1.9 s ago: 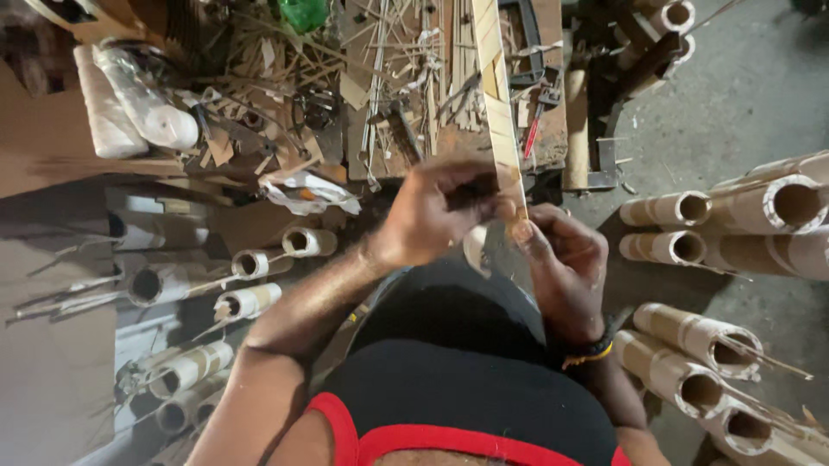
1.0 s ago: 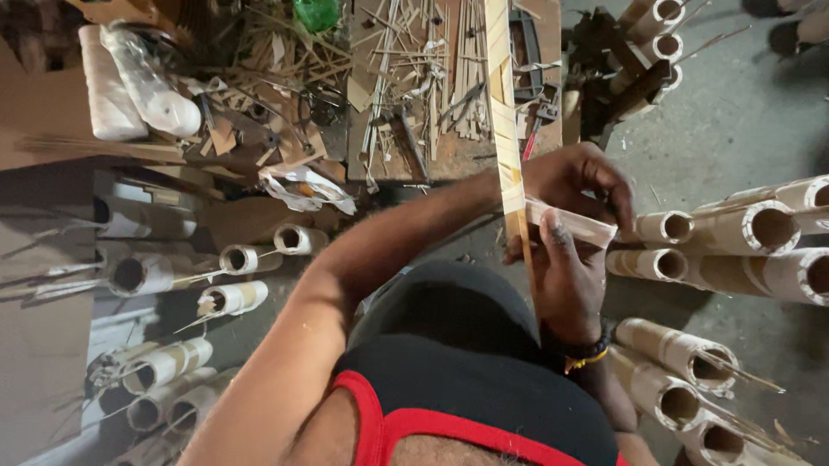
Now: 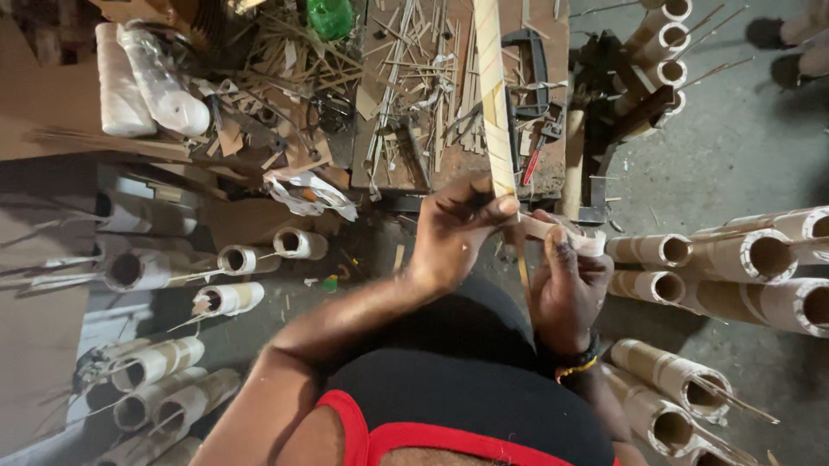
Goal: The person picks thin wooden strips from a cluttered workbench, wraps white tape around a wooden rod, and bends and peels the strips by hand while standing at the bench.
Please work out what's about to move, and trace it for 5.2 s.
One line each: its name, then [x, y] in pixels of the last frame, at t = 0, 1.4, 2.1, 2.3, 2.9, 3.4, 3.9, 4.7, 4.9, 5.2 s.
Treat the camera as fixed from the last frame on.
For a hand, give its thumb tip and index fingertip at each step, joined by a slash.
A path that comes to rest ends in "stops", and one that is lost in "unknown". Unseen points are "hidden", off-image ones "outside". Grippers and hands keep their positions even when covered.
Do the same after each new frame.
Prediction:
bent tape-wrapped wooden strip: [497, 136] [507, 166] [514, 182] [523, 187] [543, 190] [510, 184] [516, 171] [498, 192] [503, 196] [502, 201]
white tape strip: [565, 237] [491, 284] [487, 275] [505, 261] [555, 253] [556, 257] [559, 255] [511, 263] [516, 267] [509, 275]
left hand: [510, 207]/[515, 196] [506, 241]/[509, 213] [502, 261]/[513, 212] [515, 254]/[531, 233] [552, 256]/[567, 245] [562, 230]/[578, 195] [532, 239]/[526, 245] [523, 254]/[499, 259] [519, 260]/[507, 251] [516, 261]/[515, 252]
right hand: [561, 234]/[548, 218] [488, 278]/[488, 275] [528, 259]/[528, 258] [532, 261]/[531, 257] [558, 262]/[535, 260] [543, 261]/[542, 256] [547, 255]/[550, 249] [511, 279]/[511, 280] [509, 273]/[513, 274] [529, 280]/[531, 276]

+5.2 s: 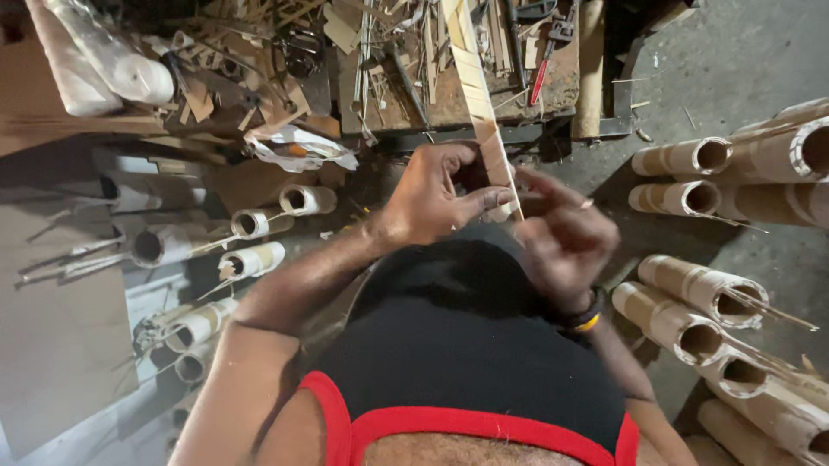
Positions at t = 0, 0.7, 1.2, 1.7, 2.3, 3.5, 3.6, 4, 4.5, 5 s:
bent tape-wrapped wooden strip: [484, 127] [494, 120] [499, 109] [503, 104] outside [453, 70] [449, 75] [451, 34] [464, 80] [449, 72]
white tape strip: [500, 212] [516, 195] [542, 182] [538, 173] hidden hidden hidden hidden [476, 130] [465, 130]
left hand: [506, 196]/[505, 185] [512, 189]/[510, 176] [520, 183]/[508, 178] [529, 169]/[525, 165] [524, 119]/[518, 105] unknown
right hand: [521, 216]/[524, 211] [530, 193]/[514, 169] [540, 191]/[584, 183] [586, 160]/[596, 142] [626, 10]/outside outside outside outside [505, 141]/[498, 137] [468, 131]/[470, 130]

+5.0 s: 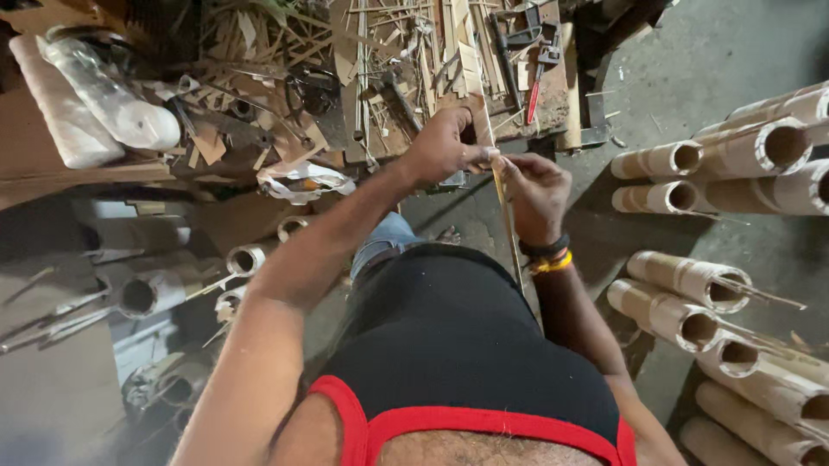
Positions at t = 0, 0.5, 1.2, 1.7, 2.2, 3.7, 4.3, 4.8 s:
bent tape-wrapped wooden strip: [478, 106] [483, 102] [491, 107] [494, 108] [489, 106] [480, 91] [434, 18] [434, 40]
left hand: [493, 154]/[487, 147] [502, 156]/[494, 150] [509, 160]/[496, 143] [512, 159]/[504, 147] [507, 154]/[496, 148] [414, 31]/outside outside outside
right hand: [500, 160]/[502, 158] [495, 169]/[498, 170] [520, 161]/[513, 164] [506, 175]/[516, 177] [513, 161]/[494, 169] [494, 175]/[493, 170] [458, 120]/[455, 121] [458, 147]/[454, 149]

